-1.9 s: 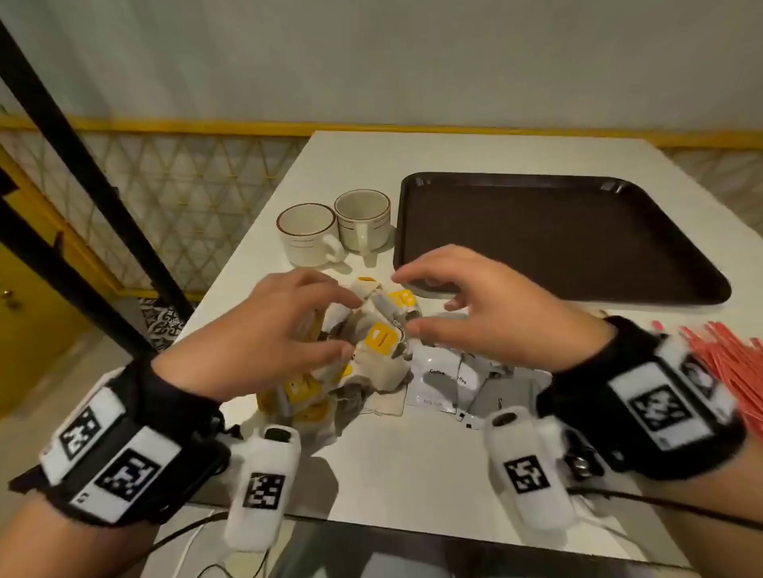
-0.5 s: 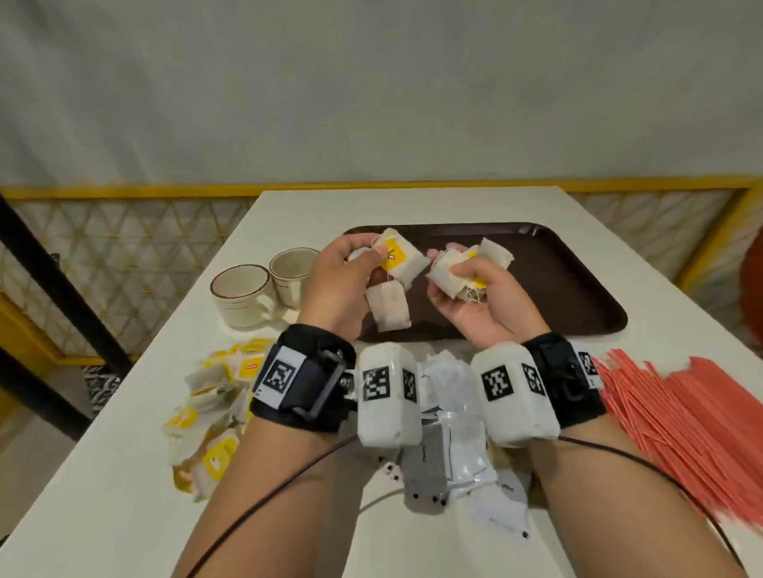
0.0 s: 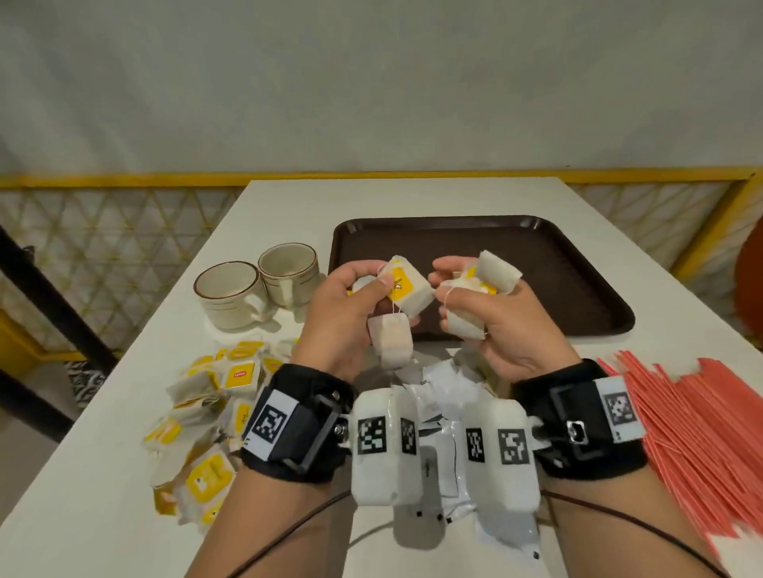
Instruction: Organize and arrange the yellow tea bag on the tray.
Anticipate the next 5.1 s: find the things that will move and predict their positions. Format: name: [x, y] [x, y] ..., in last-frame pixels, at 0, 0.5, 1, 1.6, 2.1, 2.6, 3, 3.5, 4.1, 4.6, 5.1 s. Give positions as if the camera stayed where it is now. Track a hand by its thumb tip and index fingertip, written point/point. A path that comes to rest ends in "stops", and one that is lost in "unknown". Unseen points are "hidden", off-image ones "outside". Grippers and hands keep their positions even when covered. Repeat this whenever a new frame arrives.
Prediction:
stack of yellow-tagged tea bags: [404, 293] [399, 305] [428, 337] [426, 361] [379, 375] [418, 319] [419, 322] [415, 318] [416, 315] [420, 321] [395, 309]
handful of yellow-tagged tea bags: [477, 292] [494, 314] [471, 319] [471, 342] [419, 353] [465, 322] [466, 323] [471, 321] [474, 321] [473, 319] [484, 313]
left hand: [391, 277]/[395, 272] [386, 288]/[390, 284] [423, 311]/[426, 309] [357, 272]/[371, 276] [358, 264]/[373, 267] [397, 298]/[402, 308] [401, 294]/[415, 297] [409, 300]/[409, 304] [423, 310]/[414, 306] [422, 315]/[428, 295] [389, 294]/[388, 295]
right hand: [438, 294]/[436, 267] [461, 322]/[461, 305] [429, 303]/[425, 302] [432, 342]/[424, 340] [383, 374]/[384, 370] [429, 310]/[424, 307] [429, 310]/[427, 308] [436, 303]/[436, 305] [442, 296]/[442, 300] [442, 299]/[439, 302] [469, 290]/[461, 296]

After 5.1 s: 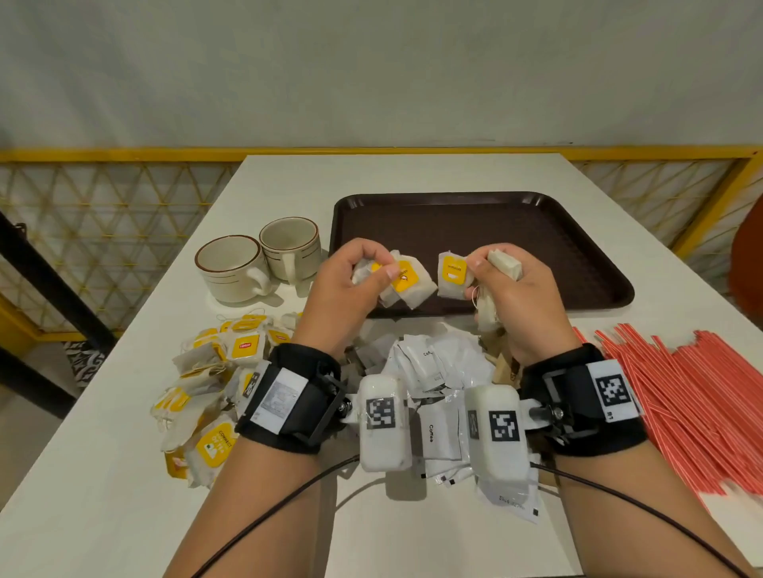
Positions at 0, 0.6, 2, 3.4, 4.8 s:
stack of yellow-tagged tea bags: [401, 279] [428, 290] [442, 283] [433, 305] [436, 284]
handful of yellow-tagged tea bags: [489, 284] [473, 278] [484, 287] [475, 300] [481, 288]
left hand: [394, 265]/[394, 265] [422, 275]/[413, 265] [408, 274]/[413, 248] [385, 283]/[398, 261] [421, 275]/[429, 269]
right hand: [473, 261]/[466, 266] [444, 269]/[440, 274] [449, 270]/[449, 259] [434, 287]/[427, 276] [445, 266]/[453, 254]

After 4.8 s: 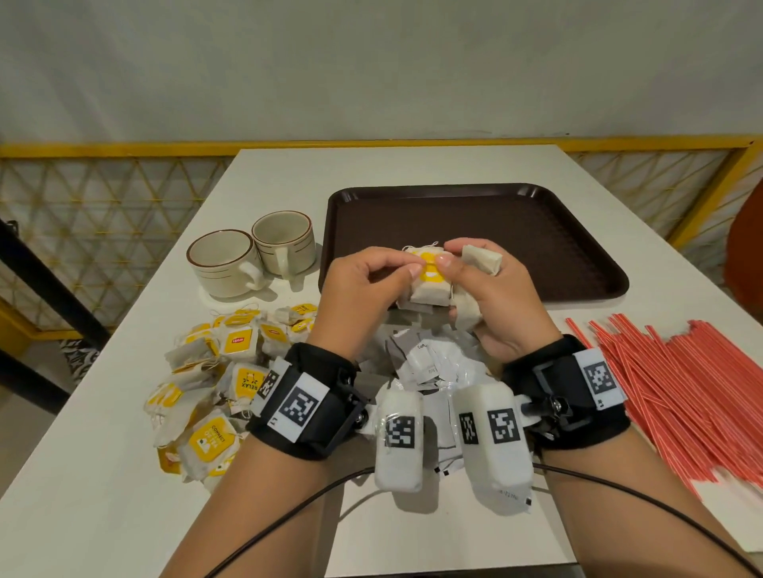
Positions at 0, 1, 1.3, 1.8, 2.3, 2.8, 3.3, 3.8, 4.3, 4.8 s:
stack of yellow-tagged tea bags: [429, 277] [412, 272] [405, 256] [419, 266] [417, 282] [418, 286] [415, 282] [411, 273] [417, 278] [408, 277]
handful of yellow-tagged tea bags: [475, 280] [465, 273] [472, 277] [466, 281] [461, 282] [460, 287] [453, 294] [445, 296] [449, 292] [465, 290]
left hand: [414, 267]/[422, 261] [406, 260]/[406, 254] [391, 251]/[400, 244] [404, 256]/[408, 247] [403, 263]/[415, 259] [402, 281]/[427, 283] [445, 294]/[431, 271] [414, 269]/[419, 263] [414, 264]/[421, 277] [401, 275]/[403, 281]
right hand: [438, 258]/[446, 246] [464, 249]/[461, 228] [456, 249]/[459, 241] [440, 255]/[442, 251] [425, 269]/[432, 262] [447, 250]/[436, 248] [449, 248]/[435, 258] [436, 254]/[423, 258] [426, 266]/[427, 254] [430, 268]/[427, 242]

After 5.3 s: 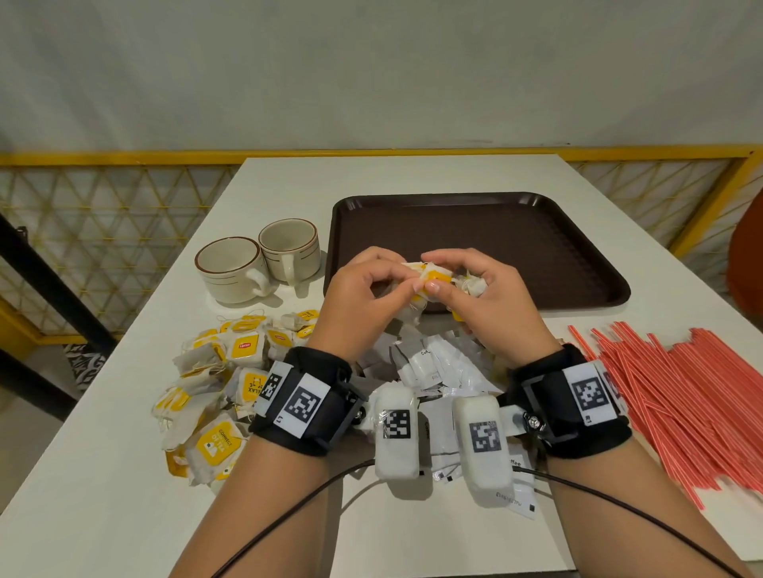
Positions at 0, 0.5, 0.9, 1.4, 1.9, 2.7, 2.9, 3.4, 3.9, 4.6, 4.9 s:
stack of yellow-tagged tea bags: [421, 286] [402, 281] [418, 295] [439, 280] [429, 299] [414, 317] [412, 309] [421, 312] [392, 283] [410, 302] [412, 302]
handful of yellow-tagged tea bags: [466, 294] [453, 303] [463, 298] [484, 281] [472, 295] [476, 294] [469, 290] [451, 303] [467, 297] stops
left hand: [417, 281]/[423, 278] [395, 273]/[404, 261] [407, 284]/[399, 265] [380, 260]/[395, 260] [398, 259]/[419, 267] [429, 296]/[440, 311] [427, 278]/[435, 300] [446, 287]/[447, 296] [389, 260]/[393, 274] [415, 284]/[418, 292] [410, 276]/[418, 277]
right hand: [428, 281]/[423, 256] [429, 297]/[430, 291] [425, 282]/[432, 282] [452, 258]/[462, 248] [433, 277]/[439, 271] [475, 243]/[458, 262] [473, 247]/[455, 260] [443, 266]/[430, 268] [464, 254]/[449, 263] [434, 274]/[425, 269] [427, 287]/[424, 282]

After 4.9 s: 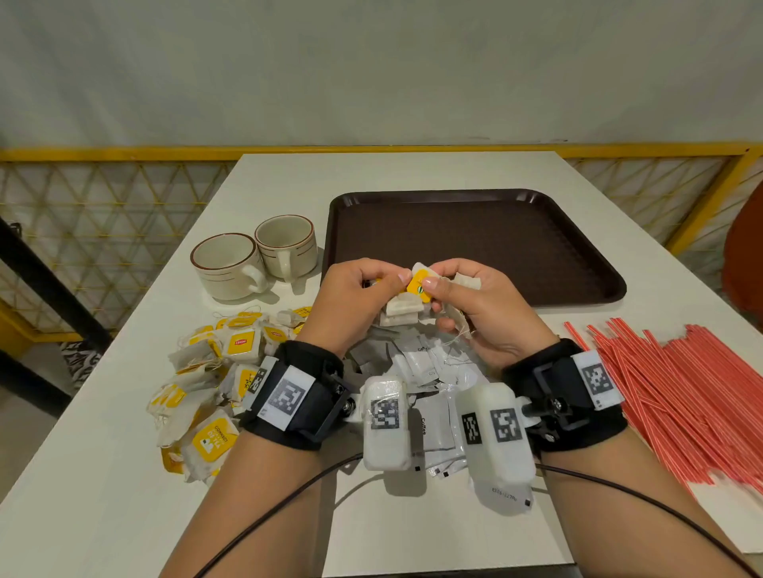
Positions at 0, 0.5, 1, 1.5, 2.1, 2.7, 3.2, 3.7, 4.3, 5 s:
stack of yellow-tagged tea bags: [409, 298] [396, 294] [410, 296] [421, 289] [412, 278] [397, 280] [409, 283] [408, 274] [403, 273] [388, 273]
handful of yellow-tagged tea bags: [461, 296] [458, 282] [463, 284] [468, 281] [448, 280] [446, 283] [458, 276] [467, 292] [468, 288] [449, 271]
left hand: [407, 272]/[415, 273] [393, 274]/[409, 259] [410, 281]/[404, 249] [434, 277]/[434, 272] [434, 286]/[426, 291] [400, 271]/[402, 284] [425, 276]/[414, 288] [407, 269]/[408, 276] [400, 265]/[402, 271] [389, 264]/[392, 276]
right hand: [423, 283]/[420, 278] [443, 269]/[443, 262] [418, 285]/[423, 276] [426, 284]/[443, 273] [444, 271]/[436, 247] [439, 274]/[443, 255] [436, 271]/[438, 261] [460, 241]/[427, 258] [436, 270]/[440, 251] [449, 255]/[446, 244]

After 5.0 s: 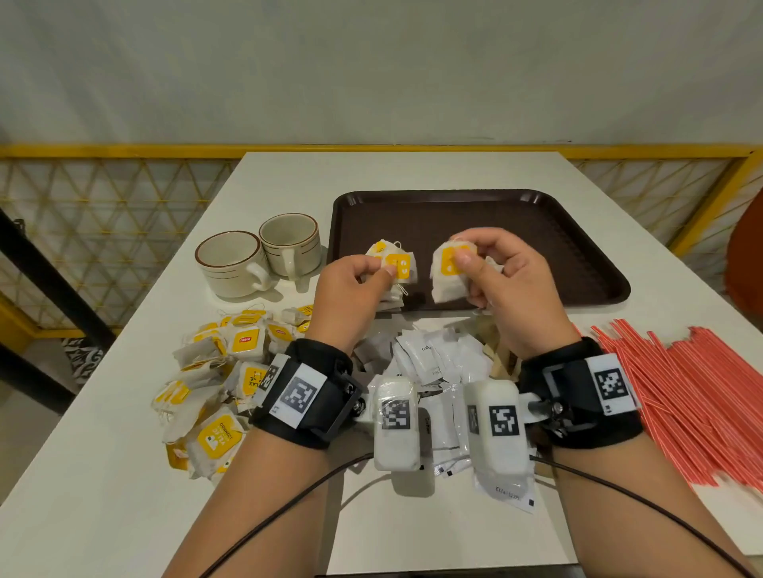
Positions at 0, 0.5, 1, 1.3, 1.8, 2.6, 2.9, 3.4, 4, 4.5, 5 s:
stack of yellow-tagged tea bags: [392, 272] [421, 287] [416, 285] [423, 285] [406, 280] [401, 203] [378, 178] [368, 185] [361, 203] [363, 206] [361, 211]
handful of yellow-tagged tea bags: [454, 271] [463, 291] [464, 293] [467, 287] [465, 283] [447, 217] [413, 183] [372, 193] [362, 220] stops
left hand: [393, 264]/[397, 275] [421, 284]/[428, 286] [410, 280]/[425, 269] [429, 276]/[423, 295] [394, 269]/[397, 284] [390, 185]/[394, 208] [374, 167]/[369, 184] [364, 176]/[360, 188] [348, 188]/[351, 180] [350, 193]/[346, 190] [349, 198]/[350, 199]
right hand: [454, 255]/[452, 244] [429, 296]/[428, 273] [428, 293]/[426, 281] [429, 279]/[431, 276] [447, 295]/[438, 264] [446, 216]/[455, 201] [415, 188]/[419, 173] [376, 193]/[377, 186] [375, 197]/[382, 196] [375, 199]/[374, 192] [384, 202]/[365, 198]

